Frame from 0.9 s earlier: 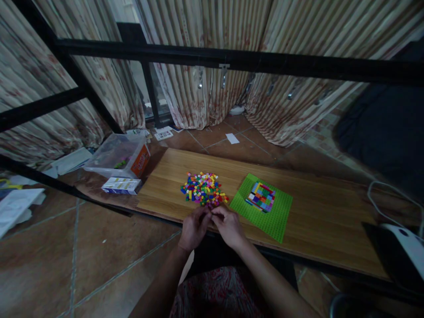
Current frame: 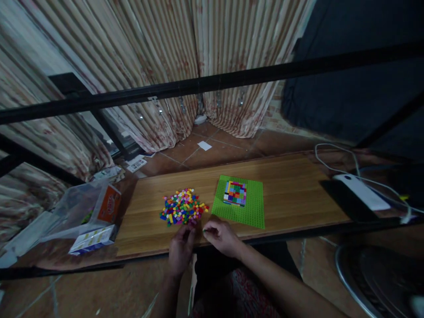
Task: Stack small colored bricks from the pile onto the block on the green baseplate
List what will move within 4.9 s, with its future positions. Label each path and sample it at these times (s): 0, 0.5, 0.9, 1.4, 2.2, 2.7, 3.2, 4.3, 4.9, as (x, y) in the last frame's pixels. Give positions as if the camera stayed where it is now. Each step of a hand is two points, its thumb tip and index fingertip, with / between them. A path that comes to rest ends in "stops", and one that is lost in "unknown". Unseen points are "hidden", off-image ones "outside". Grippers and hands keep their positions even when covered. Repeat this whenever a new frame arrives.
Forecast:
small red brick: (204, 231) (207, 229) (246, 203) (247, 190) (239, 185) (241, 184) (242, 183) hidden hidden
right hand: (206, 235)/(204, 236) (209, 234)/(207, 235) (246, 205)/(244, 207) (247, 192)/(245, 192) (240, 189)/(241, 187) (238, 189)/(241, 183) (245, 186)/(249, 182) (200, 219)/(200, 220) (202, 217)/(196, 218)

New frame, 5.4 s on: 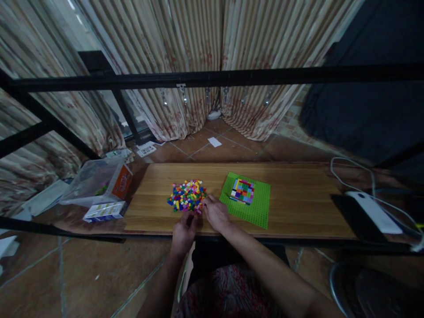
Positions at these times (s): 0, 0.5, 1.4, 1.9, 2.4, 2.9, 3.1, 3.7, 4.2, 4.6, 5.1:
small magenta brick: (204, 202) (245, 192) (250, 185) (252, 184) (250, 185) (251, 185) (250, 185) hidden hidden hidden hidden
right hand: (204, 206)/(202, 207) (246, 192)/(245, 194) (252, 187)/(248, 187) (254, 185)/(254, 183) (250, 185)/(251, 183) (249, 184)/(250, 183) (252, 185)/(254, 181) (245, 205)/(240, 178) (228, 202)/(223, 196) (208, 205)/(203, 205) (206, 203)/(205, 204)

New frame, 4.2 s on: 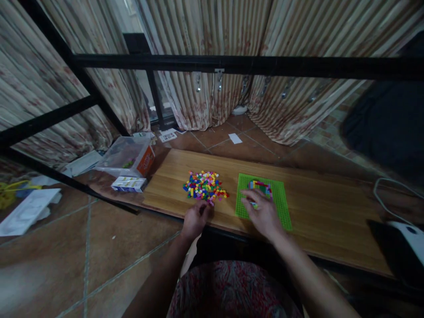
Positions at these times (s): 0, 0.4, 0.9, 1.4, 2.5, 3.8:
right hand: (245, 199)/(240, 192) (222, 198)/(217, 197) (220, 195)/(219, 196) (222, 188)/(218, 188) (216, 184)/(213, 184) (215, 185)/(213, 183)

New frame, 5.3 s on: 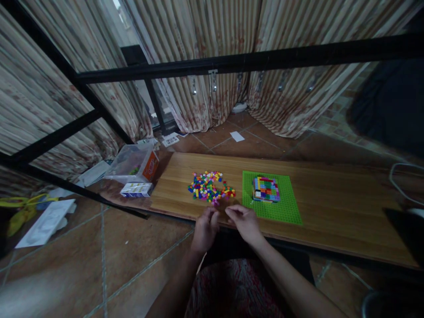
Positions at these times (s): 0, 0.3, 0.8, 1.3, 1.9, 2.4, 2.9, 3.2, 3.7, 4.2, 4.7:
small pink brick: hidden (223, 199) (232, 200) (274, 183) stops
left hand: (218, 214)/(219, 218) (212, 208)/(213, 209) (213, 206)/(212, 203) (215, 205)/(213, 202) (215, 204)/(214, 203) (215, 205)/(214, 204) (215, 204)/(214, 204) (214, 205)/(214, 204) (211, 207)/(214, 203) stops
right hand: (226, 210)/(225, 212) (226, 201)/(223, 203) (234, 201)/(231, 202) (276, 184)/(274, 185) (276, 184)/(272, 183) (273, 182)/(275, 181) (272, 182)/(276, 181) (284, 184)/(284, 185) (225, 209)/(221, 208) (219, 204)/(215, 203) (224, 204)/(217, 199)

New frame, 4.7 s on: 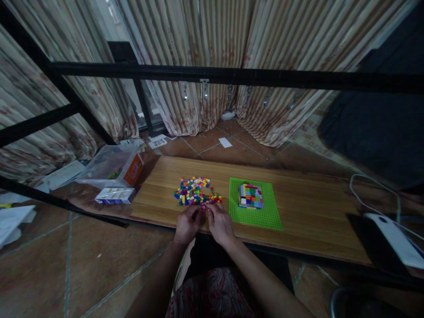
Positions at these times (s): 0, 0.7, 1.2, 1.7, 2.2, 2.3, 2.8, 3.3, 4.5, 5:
small pink brick: (206, 208) (265, 193) (260, 190) (262, 190) (261, 190) (260, 191) (260, 191) (260, 191) (260, 191) hidden
small light pink brick: hidden hidden hidden hidden hidden hidden hidden hidden (257, 202) (261, 192)
right hand: (211, 211)/(205, 207) (266, 195)/(263, 193) (261, 191)/(257, 189) (260, 189)/(261, 187) (258, 190)/(261, 189) (258, 190)/(261, 189) (271, 197)/(272, 197) (224, 218)/(220, 217) (260, 203)/(258, 202) (263, 191)/(260, 191)

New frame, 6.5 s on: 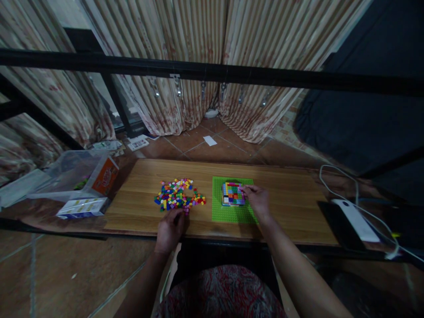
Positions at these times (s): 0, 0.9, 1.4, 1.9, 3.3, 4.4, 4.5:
small bright pink brick: hidden (186, 211) (186, 211) (185, 211) (244, 190) stops
right hand: (242, 186)/(241, 187) (197, 213)/(191, 213) (196, 208)/(192, 209) (188, 212)/(185, 211) (244, 189)/(243, 189) (241, 189)/(243, 187) (241, 189)/(243, 187)

